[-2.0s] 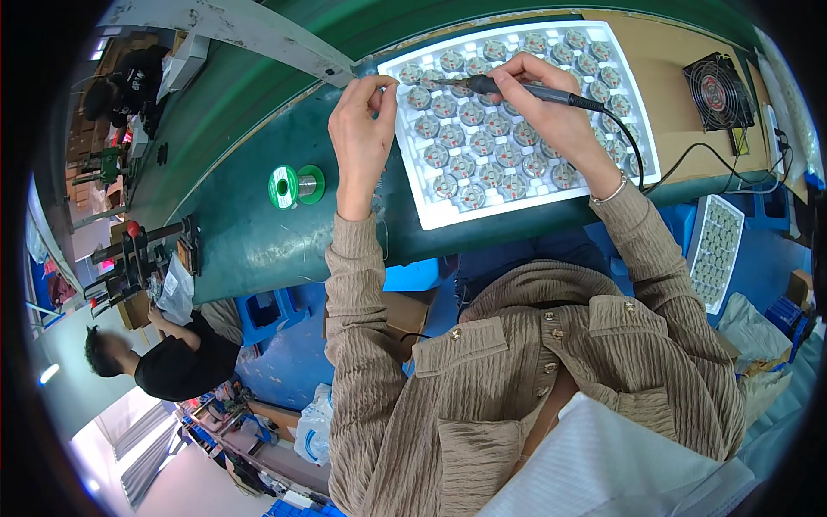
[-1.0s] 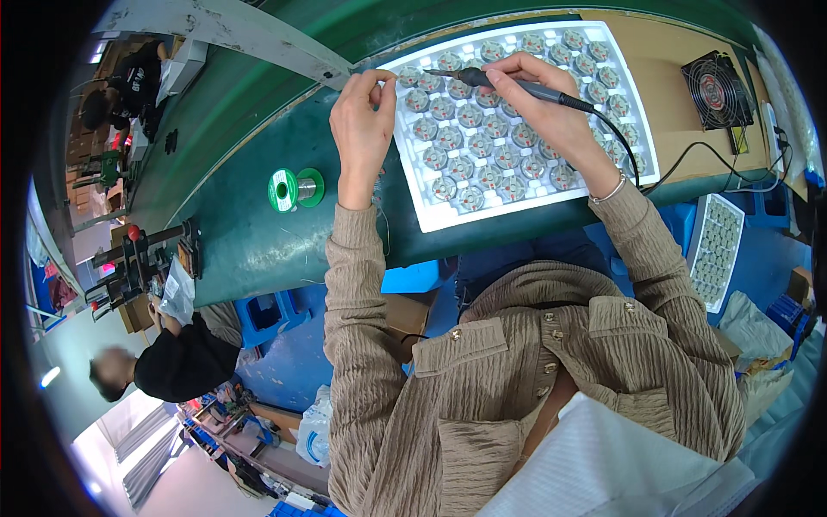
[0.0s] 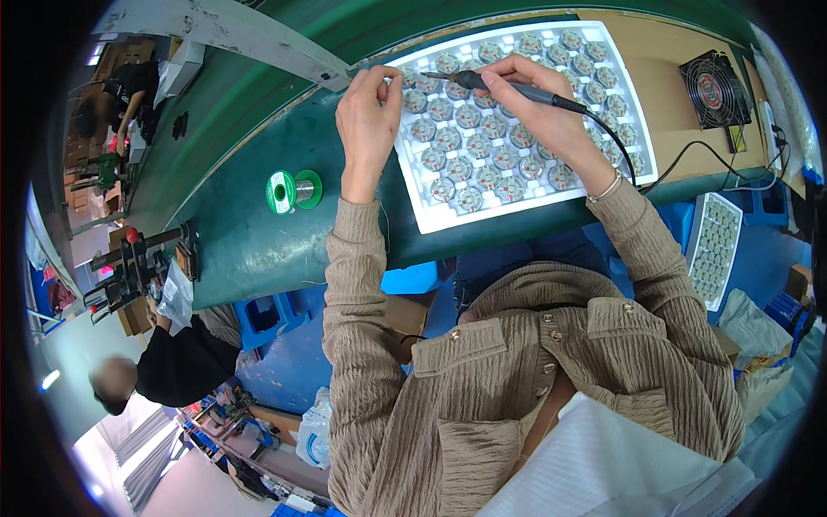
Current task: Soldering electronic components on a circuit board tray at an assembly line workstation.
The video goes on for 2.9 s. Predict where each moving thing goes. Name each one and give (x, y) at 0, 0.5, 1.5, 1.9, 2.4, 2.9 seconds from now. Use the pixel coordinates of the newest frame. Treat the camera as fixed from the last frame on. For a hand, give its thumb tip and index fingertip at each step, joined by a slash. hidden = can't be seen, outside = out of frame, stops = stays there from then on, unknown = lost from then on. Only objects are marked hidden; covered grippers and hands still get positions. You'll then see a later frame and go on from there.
black and grey soldering iron: (507, 87) (531, 67) (527, 73) (534, 75) stops
thin silver solder wire: (397, 75) (408, 60) (422, 56) (420, 59) (427, 64) (432, 65)
left hand: (396, 84)/(396, 80) (410, 68)/(409, 67) (422, 63)/(421, 61) (421, 70)/(419, 65) (428, 71)/(424, 69) (432, 72)/(429, 70)
right hand: (483, 84)/(481, 80) (512, 64)/(508, 61) (504, 69)/(502, 67) (515, 68)/(513, 68) (515, 71)/(512, 74) (514, 73)/(511, 75)

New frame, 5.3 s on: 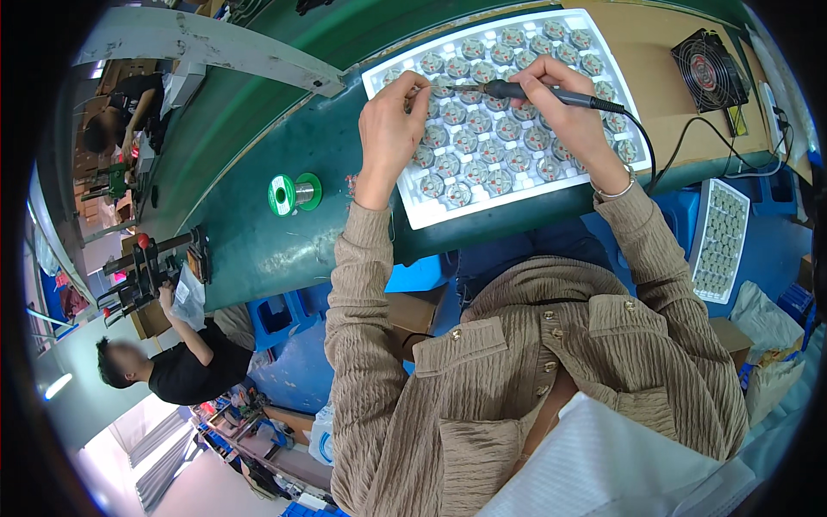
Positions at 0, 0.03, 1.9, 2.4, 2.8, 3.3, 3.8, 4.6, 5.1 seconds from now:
black and grey soldering iron: (535, 93) (535, 93) (538, 111) (539, 111) (544, 109) (539, 113) (546, 115) (548, 122) (549, 122)
thin silver solder wire: (428, 87) (428, 87) (430, 101) (432, 100) (437, 105) (433, 103) (435, 105) (442, 112) (447, 114)
left hand: (426, 96)/(424, 93) (426, 96)/(424, 93) (429, 111)/(427, 107) (433, 111)/(430, 106) (435, 115)/(432, 111) (433, 112)/(430, 107) (435, 114)/(433, 109) (440, 122)/(439, 117) (445, 120)/(441, 118)
right hand: (519, 87)/(515, 89) (519, 87)/(515, 89) (522, 104)/(518, 105) (521, 104)/(517, 104) (527, 105)/(524, 105) (522, 108)/(518, 108) (532, 107)/(526, 107) (536, 114)/(530, 117) (534, 115)/(528, 116)

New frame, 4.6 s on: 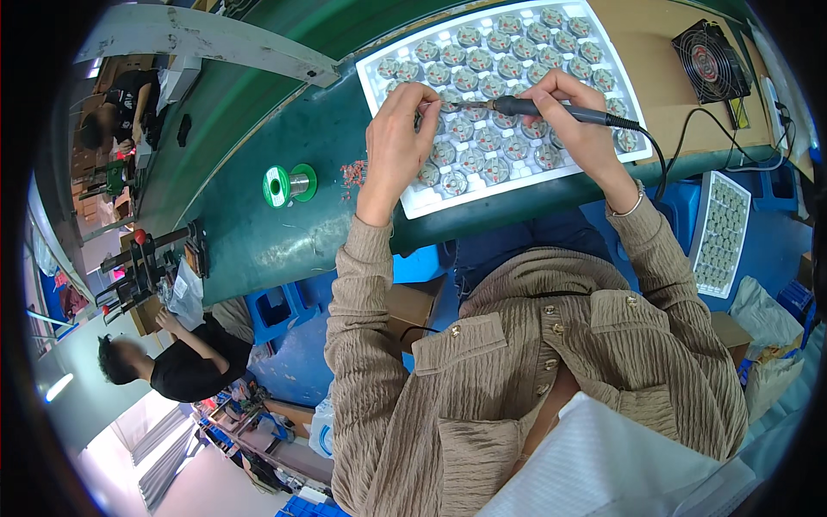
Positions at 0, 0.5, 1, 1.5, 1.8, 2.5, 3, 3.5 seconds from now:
black and grey soldering iron: (545, 110) (546, 110) (531, 102) (509, 156) (553, 113) (574, 89) stops
thin silver solder wire: (437, 101) (442, 103) (424, 108) (487, 182) (427, 245) stops
left hand: (436, 110)/(434, 106) (441, 109)/(436, 107) (428, 122)/(426, 116) (481, 191)/(480, 178) (518, 254)/(528, 252) (407, 203)/(380, 219) (400, 204)/(375, 218) (407, 250)/(389, 236)
right hand: (533, 102)/(527, 105) (531, 102)/(525, 104) (511, 106)/(507, 103) (500, 177)/(495, 166) (532, 137)/(531, 126) (553, 95)/(557, 81) (548, 98)/(550, 80) (549, 91)/(551, 74)

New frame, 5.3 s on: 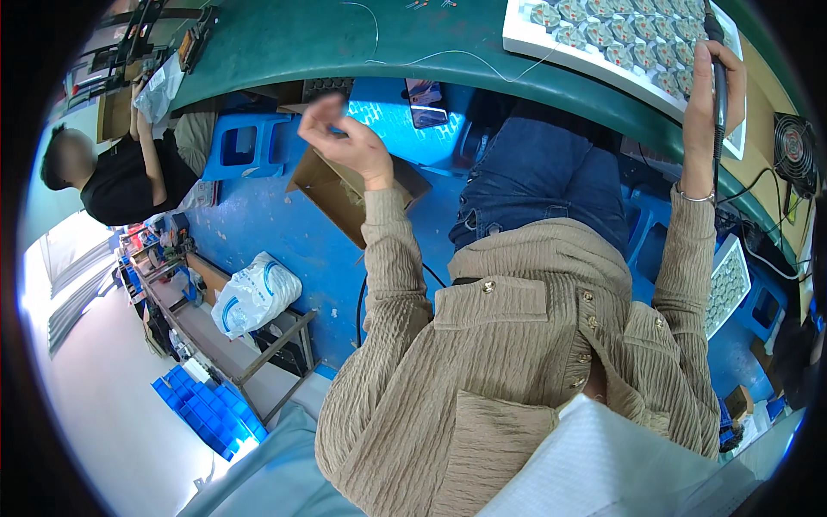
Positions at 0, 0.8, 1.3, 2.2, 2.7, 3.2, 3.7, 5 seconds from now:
left hand: (341, 118)/(328, 100) (357, 10)/(344, 5) outside (251, 95)/(258, 79) (428, 135)/(431, 122) (431, 135)/(434, 118) stops

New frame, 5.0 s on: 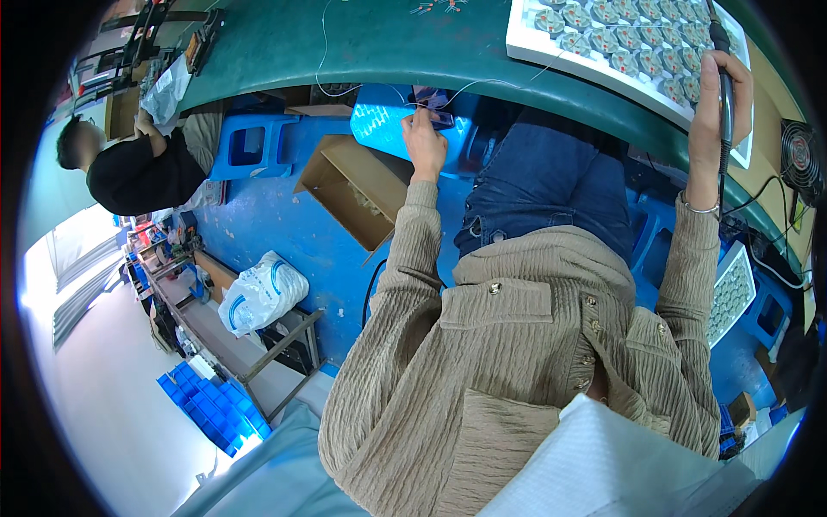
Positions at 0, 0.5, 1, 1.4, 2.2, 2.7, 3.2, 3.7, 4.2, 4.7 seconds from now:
black and grey soldering iron: (724, 70) (724, 70) (723, 70) (725, 69) (676, 101) (682, 86) (688, 74) (681, 77) (673, 78) (672, 78)
thin silver solder wire: (535, 76) (535, 76) (535, 76) (535, 76) (644, 98) outside outside outside outside outside
left hand: (433, 136)/(436, 119) (441, 134)/(444, 118) (430, 141)/(435, 123) (459, 157)/(468, 145) (610, 88)/(621, 86) (514, 4)/outside outside outside outside outside
right hand: (704, 56)/(708, 47) (705, 56)/(709, 48) (705, 57)/(709, 47) (704, 60)/(708, 51) (648, 111)/(658, 101) (666, 95)/(672, 76) (684, 74)/(681, 58) (677, 73)/(671, 60) (668, 75)/(661, 61) (666, 75)/(659, 60)

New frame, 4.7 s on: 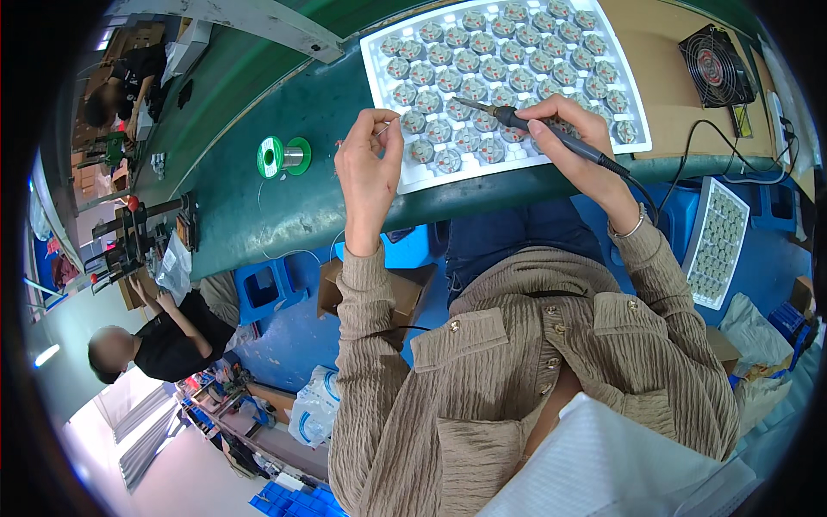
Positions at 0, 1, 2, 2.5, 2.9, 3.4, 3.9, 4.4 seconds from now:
black and grey soldering iron: (538, 127) (549, 135) (557, 135) (552, 146) (551, 145) (564, 150) (558, 153) (564, 149)
thin silver solder wire: (394, 120) (405, 130) (405, 134) (412, 142) (417, 140) (422, 148) (427, 148) (433, 146)
left hand: (397, 130)/(395, 123) (406, 140)/(405, 131) (407, 144)/(406, 136) (413, 155)/(413, 144) (417, 152)/(418, 144) (420, 160)/(421, 152) (426, 163)/(427, 156) (432, 164)/(431, 157)
right hand: (531, 129)/(520, 116) (542, 130)/(534, 129) (547, 128)/(542, 128) (542, 136)/(539, 138) (540, 137)/(538, 142) (554, 139)/(551, 143) stops

